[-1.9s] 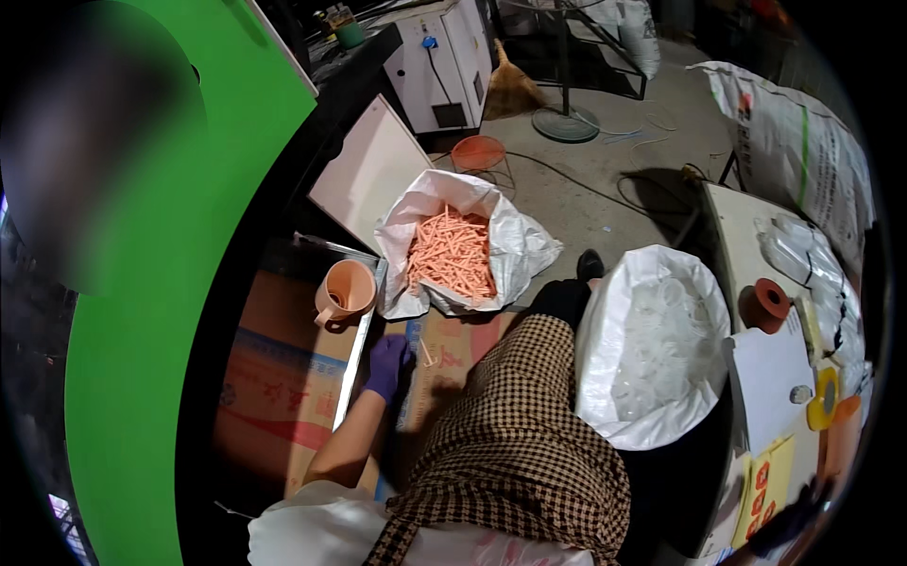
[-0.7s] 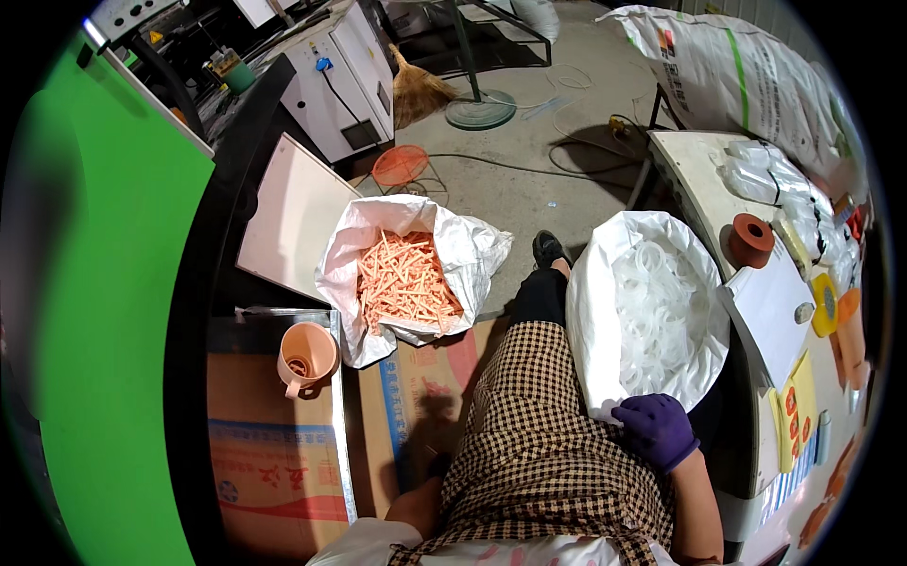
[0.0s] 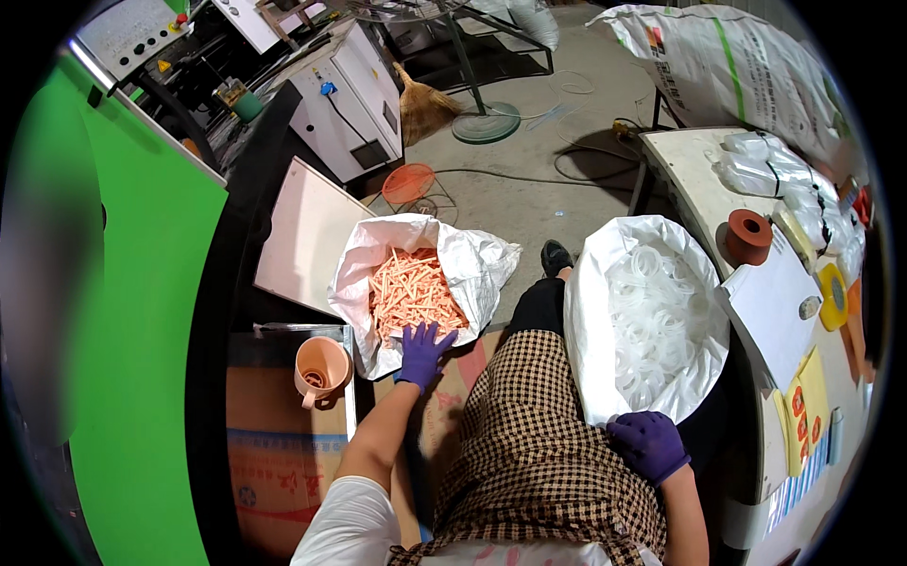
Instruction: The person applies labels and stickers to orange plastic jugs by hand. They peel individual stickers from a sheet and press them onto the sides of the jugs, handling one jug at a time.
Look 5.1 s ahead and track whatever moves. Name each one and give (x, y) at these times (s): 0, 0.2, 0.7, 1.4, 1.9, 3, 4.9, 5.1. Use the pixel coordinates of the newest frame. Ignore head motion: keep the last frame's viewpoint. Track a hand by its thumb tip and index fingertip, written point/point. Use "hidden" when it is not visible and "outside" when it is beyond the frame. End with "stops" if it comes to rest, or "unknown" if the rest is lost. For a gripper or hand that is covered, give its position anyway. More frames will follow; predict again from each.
orange plastic jug: (322, 369) (322, 369) (322, 369) (302, 359) (553, 414) (580, 409) (512, 388) (556, 386)
left hand: (443, 362)/(454, 330) (451, 353)/(454, 339) (467, 375)/(461, 370) (299, 378)/(292, 373) (498, 352)/(504, 343) (626, 461)/(636, 396) (557, 434)/(556, 383) (557, 430)/(565, 375)
right hand: (618, 443)/(614, 427) (622, 444)/(617, 428) (621, 439)/(615, 425) (619, 440)/(615, 423) (591, 472)/(647, 362) (610, 463)/(610, 442) (517, 431)/(508, 424) (590, 468)/(584, 447)

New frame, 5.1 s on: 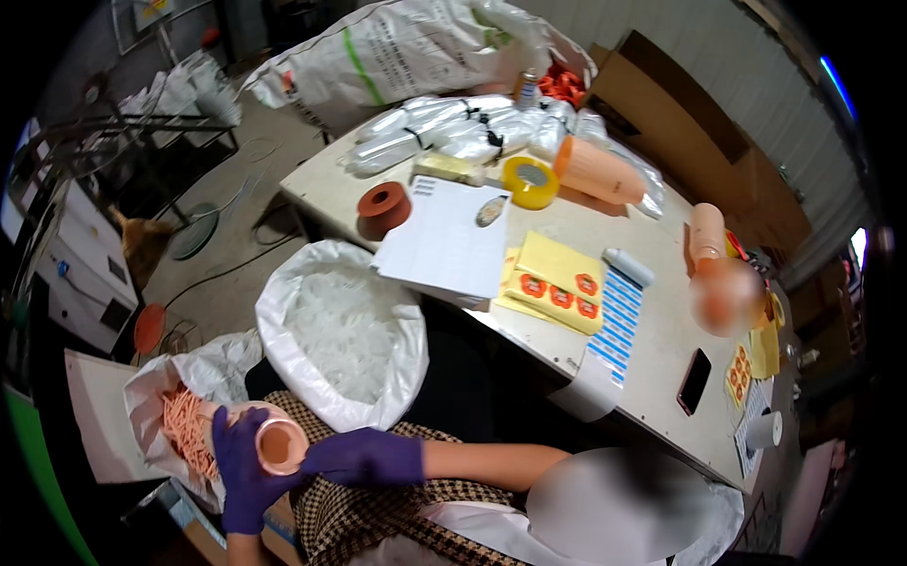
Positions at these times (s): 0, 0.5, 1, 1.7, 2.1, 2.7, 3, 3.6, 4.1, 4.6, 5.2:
orange plastic jug: (258, 436) (339, 377) (341, 378) (338, 378) (340, 376) (346, 380) (345, 384) (296, 415) (340, 383) stops
yellow sticker backing sheet: (561, 267) (561, 267) (561, 267) (561, 267) (561, 267) (561, 267) (561, 267) (561, 267) (552, 272) (560, 282) (565, 297)
orange flower sticker: (585, 284) (585, 284) (585, 284) (585, 284) (585, 284) (585, 284) (585, 284) (585, 284) (579, 283) (516, 318) (402, 373)
small blue and white label: hidden hidden hidden hidden (617, 372) (343, 333) (341, 337) hidden hidden hidden hidden
left hand: (304, 463)/(265, 423) (362, 462)/(387, 459) (364, 461)/(391, 455) (365, 460)/(393, 453) (367, 459)/(395, 454) (373, 454)/(407, 449) (367, 443)/(401, 442) (223, 345)/(234, 313) (283, 335)/(289, 310) (540, 309)/(560, 279) (317, 284)/(322, 259)
right hand: (342, 475)/(315, 464) (606, 388)/(618, 369) (609, 375)/(618, 365) (612, 382)/(618, 372) (613, 379)/(620, 373) (343, 325)/(347, 322) (335, 334)/(338, 323) (594, 278)/(602, 262) (578, 283)/(585, 277) (598, 303)/(600, 296) (411, 360)/(411, 308)

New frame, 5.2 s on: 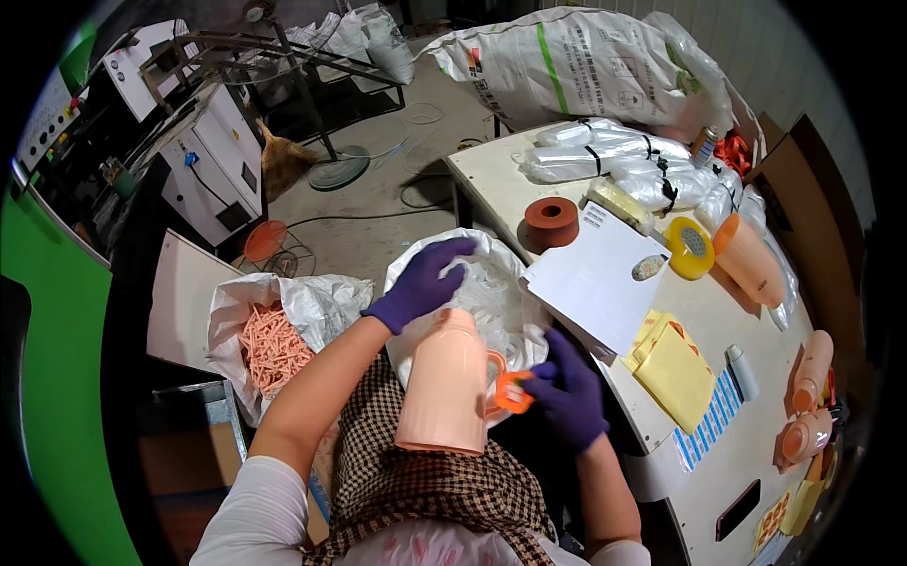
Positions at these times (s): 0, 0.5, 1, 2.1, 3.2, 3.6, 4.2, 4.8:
orange plastic jug: (446, 386) (453, 389) (417, 401) (540, 244) (446, 413) (446, 410) (435, 406) (443, 407)
orange flower sticker: (513, 393) (462, 385) (436, 434) hidden hidden hidden hidden hidden
clear label with black logo: hidden hidden hidden (595, 224) (469, 396) (455, 387) (419, 383) (451, 389)
small metal trimming blade: hidden hidden hidden hidden hidden (492, 402) (479, 407) (466, 412)
left hand: (465, 274)/(478, 251) (451, 316)/(451, 304) (388, 344)/(396, 325) (568, 202)/(533, 193) (481, 318)/(456, 332) (474, 324)/(467, 317) (416, 386)/(435, 319) (438, 391)/(460, 306)
right hand: (527, 384)/(547, 334) (471, 377)/(479, 332) (601, 349)/(621, 318) (600, 230)/(598, 228) (503, 418)/(489, 394) (489, 413)/(469, 391) (601, 363)/(610, 326) (474, 429)/(476, 408)

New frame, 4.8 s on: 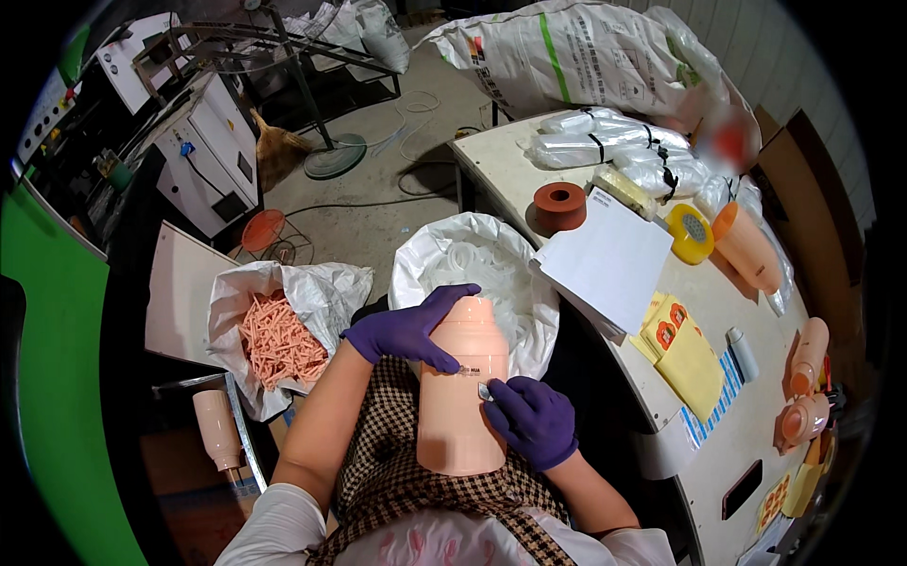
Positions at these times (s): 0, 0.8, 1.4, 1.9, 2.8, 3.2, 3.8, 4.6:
orange plastic jug: (462, 388) (462, 389) (458, 389) (452, 388) (615, 439) (790, 335) (798, 342) (798, 342)
yellow sticker backing sheet: (692, 368) (692, 368) (692, 368) (692, 368) (692, 368) (692, 368) (704, 446) hidden
clear label with black logo: (466, 371) (473, 370) (470, 369) (454, 370) (591, 437) hidden hidden hidden
small metal trimming blade: (485, 392) (474, 392) (465, 392) (543, 386) (657, 368) hidden hidden hidden
left hand: (454, 372)/(474, 288) (460, 369)/(471, 288) (463, 352)/(468, 287) (428, 377)/(447, 291) (658, 382)/(669, 342) (544, 349)/(553, 337) (471, 380)/(479, 377) (433, 416)/(440, 411)
right hand: (492, 409)/(495, 387) (480, 404)/(488, 388) (465, 400)/(472, 386) (606, 369)/(617, 357) (645, 419)/(655, 369) (779, 410)/(773, 383) (696, 462)/(694, 458) (576, 558)/(588, 553)

